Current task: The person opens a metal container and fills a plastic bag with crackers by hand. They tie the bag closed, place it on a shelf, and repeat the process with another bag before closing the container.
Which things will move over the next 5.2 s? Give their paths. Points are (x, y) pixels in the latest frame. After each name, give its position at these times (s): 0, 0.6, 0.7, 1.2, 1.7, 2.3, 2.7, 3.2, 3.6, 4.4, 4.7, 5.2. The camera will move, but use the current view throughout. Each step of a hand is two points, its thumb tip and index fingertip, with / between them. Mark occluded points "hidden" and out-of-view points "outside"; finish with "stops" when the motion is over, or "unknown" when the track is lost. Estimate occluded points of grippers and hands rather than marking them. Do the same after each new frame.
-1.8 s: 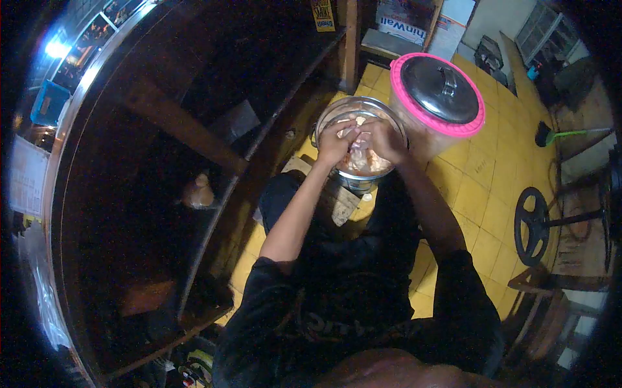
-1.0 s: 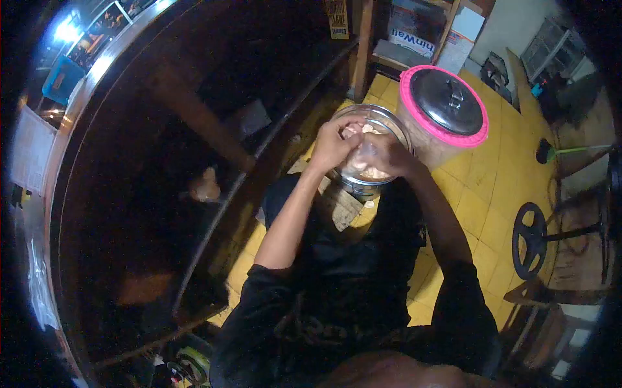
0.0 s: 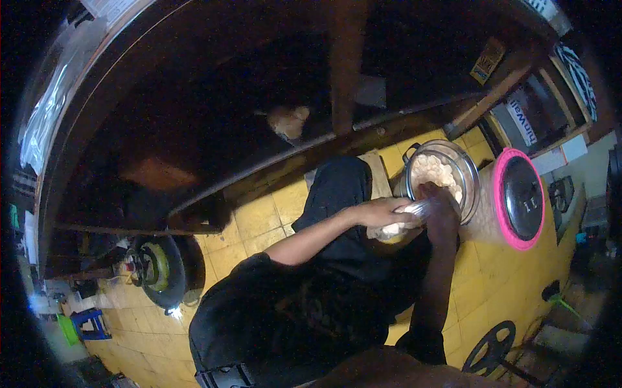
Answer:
clear plastic bag of crackers: (395, 227) (386, 188) (392, 186) (390, 202) (378, 222) (366, 231) (379, 226) (377, 226) (373, 224) (363, 207) (305, 174) (249, 128)
left hand: (415, 212)/(411, 213) (400, 205)/(401, 213) (398, 205)/(399, 213) (378, 219)/(371, 225) (388, 209)/(385, 203) (380, 211)/(384, 203) (385, 212)/(387, 204) (381, 216)/(378, 211) (375, 213)/(372, 206) (363, 206)/(367, 195) (311, 180)/(311, 175) (269, 151)/(268, 141)
right hand: (439, 190)/(429, 181) (409, 220)/(410, 220) (405, 221)/(408, 219) (384, 215)/(384, 213) (392, 197)/(395, 198) (388, 210)/(387, 208) (394, 203)/(396, 201) (387, 212)/(390, 209) (382, 215)/(385, 208) (375, 199)/(371, 199) (365, 141)/(365, 133) (378, 99)/(382, 88)

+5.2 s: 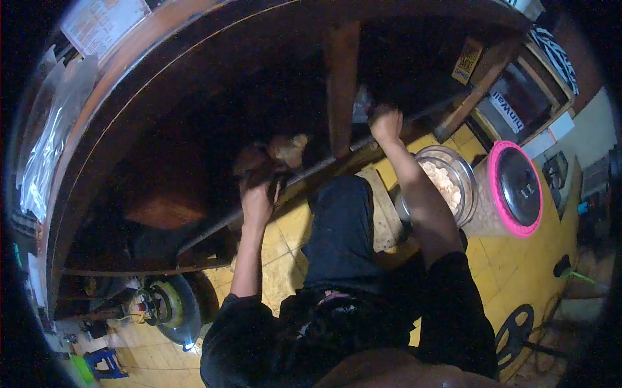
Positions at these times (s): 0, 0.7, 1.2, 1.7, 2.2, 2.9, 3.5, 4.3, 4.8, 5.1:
clear plastic bag for crackers: (364, 103) (419, 144) (435, 207) (456, 235) (465, 246) (424, 237) (397, 207) (434, 184) (443, 197) (443, 201)
empty clear plastic bag: (364, 103) (409, 144) (401, 202) (409, 207) (425, 181) (421, 186) (421, 186) (421, 186) hidden hidden
left hand: (276, 180)/(274, 171) (376, 187)/(374, 175) (406, 203)/(405, 197) (397, 187)/(394, 189) (440, 196)/(434, 176) (417, 245)/(420, 233) (384, 206)/(387, 197) (429, 178)/(436, 174) (450, 190)/(454, 182) (441, 194)/(448, 192)
right hand: (372, 116)/(375, 105) (439, 153)/(436, 148) (464, 209)/(452, 197) (464, 228)/(467, 215) (477, 238)/(470, 238) (424, 240)/(426, 237) (436, 205)/(438, 199) (451, 198)/(452, 188) (452, 198)/(454, 184) (447, 197)/(448, 188)

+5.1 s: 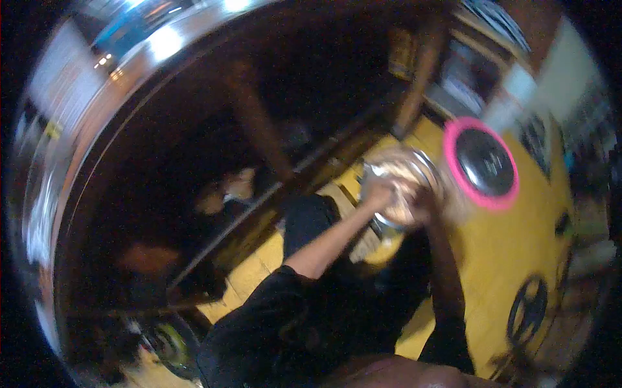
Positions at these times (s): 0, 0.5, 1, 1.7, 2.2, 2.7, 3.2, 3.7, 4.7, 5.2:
clear plastic bag for crackers: (397, 197) (398, 203) (392, 203) (389, 208) (396, 190) (381, 186) (380, 186) (387, 186) (392, 193) (379, 183)
left hand: (392, 190)/(399, 187) (399, 187)/(403, 182) (395, 196)/(399, 183) (393, 203)/(401, 195) (397, 181)/(397, 173) (376, 180)/(382, 178) (371, 174)/(377, 175) (387, 177)/(390, 173) (396, 178)/(396, 176) (373, 170)/(381, 167)
right hand: (404, 192)/(403, 182) (396, 204)/(394, 188) (397, 198)/(393, 177) (385, 202)/(383, 175) (392, 190)/(394, 173) (418, 178)/(409, 177) (390, 219)/(396, 212) (410, 182)/(411, 175) (393, 180)/(396, 177) (406, 191)/(407, 184)

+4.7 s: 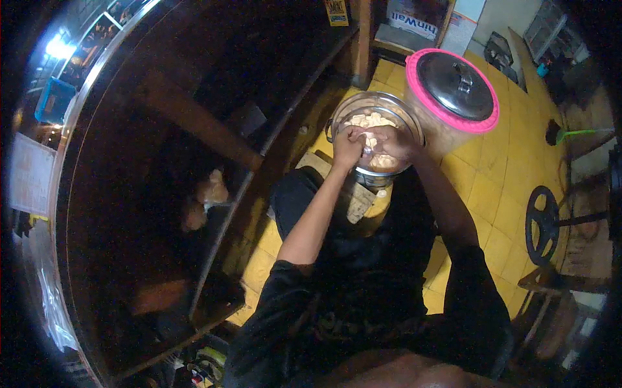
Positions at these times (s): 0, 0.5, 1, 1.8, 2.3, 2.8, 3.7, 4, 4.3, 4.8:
clear plastic bag for crackers: (365, 147) (349, 142) (352, 142) (370, 145) (374, 145) (369, 136) (360, 172) (357, 187) (349, 202) (350, 191)
left hand: (364, 131)/(364, 129) (338, 131)/(346, 125) (340, 128)/(347, 126) (364, 132)/(369, 120) (365, 131)/(373, 123) (359, 130)/(356, 124) (375, 150)/(377, 149) (372, 170)/(374, 157) (362, 186)/(364, 171) (352, 189)/(353, 179)
right hand: (364, 133)/(366, 130) (381, 140)/(380, 133) (369, 165)/(367, 163) (381, 135)/(371, 119) (376, 131)/(373, 118) (377, 130)/(378, 123) (373, 138)/(365, 128) (363, 139)/(348, 142) (352, 149)/(337, 155) (355, 156)/(346, 154)

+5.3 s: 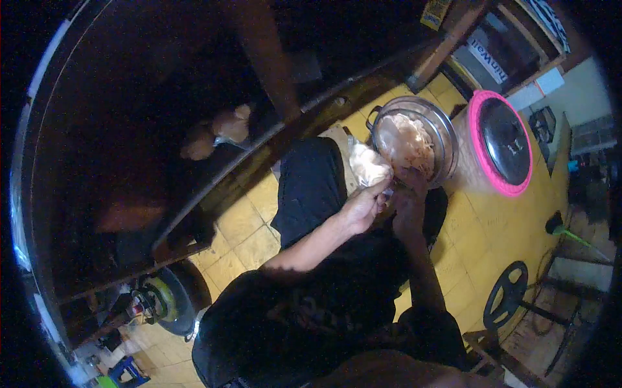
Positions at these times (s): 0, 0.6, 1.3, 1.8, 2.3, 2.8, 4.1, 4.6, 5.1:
clear plastic bag for crackers: (368, 164) (374, 155) (384, 211) (382, 201) (375, 204) (384, 204) (353, 211) (342, 213) (214, 175)
left hand: (383, 176)/(390, 175) (384, 178)/(387, 180) (387, 199)/(386, 192) (382, 193)/(386, 188) (376, 190)/(379, 182) (379, 192)/(384, 186) (355, 195)/(354, 189) (347, 205)/(348, 195) (229, 197)/(227, 183)
right hand: (394, 190)/(398, 176) (403, 190)/(400, 187) (398, 182)/(401, 181) (393, 181)/(394, 176) (385, 189)/(386, 183) (390, 188)/(393, 179) (366, 195)/(369, 188) (357, 197)/(358, 196) (314, 113)/(310, 109)

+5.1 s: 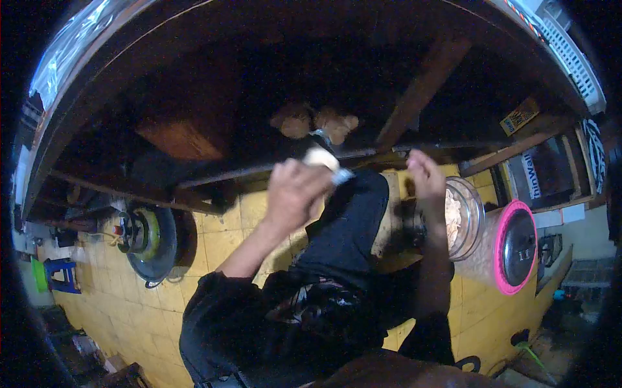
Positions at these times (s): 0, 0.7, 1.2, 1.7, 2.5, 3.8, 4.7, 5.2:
clear plastic bag for crackers: (322, 162) (269, 124) stops
empty clear plastic bag: (447, 211) (445, 208) (445, 212) (451, 238) (423, 237) (400, 257) (433, 212) (465, 209)
left hand: (322, 187)/(332, 175) (260, 163)/(260, 145) (367, 190)/(370, 177) (448, 251)/(451, 239) (434, 232)/(433, 230) (412, 235)/(408, 233) (432, 198)/(435, 199) (465, 197)/(470, 195)
right hand: (415, 160)/(412, 155) (465, 195)/(465, 193) (445, 217)/(450, 211) (457, 238)/(453, 235) (423, 246)/(424, 248) (417, 253)/(421, 247) (429, 241)/(428, 235) (456, 231)/(456, 228)

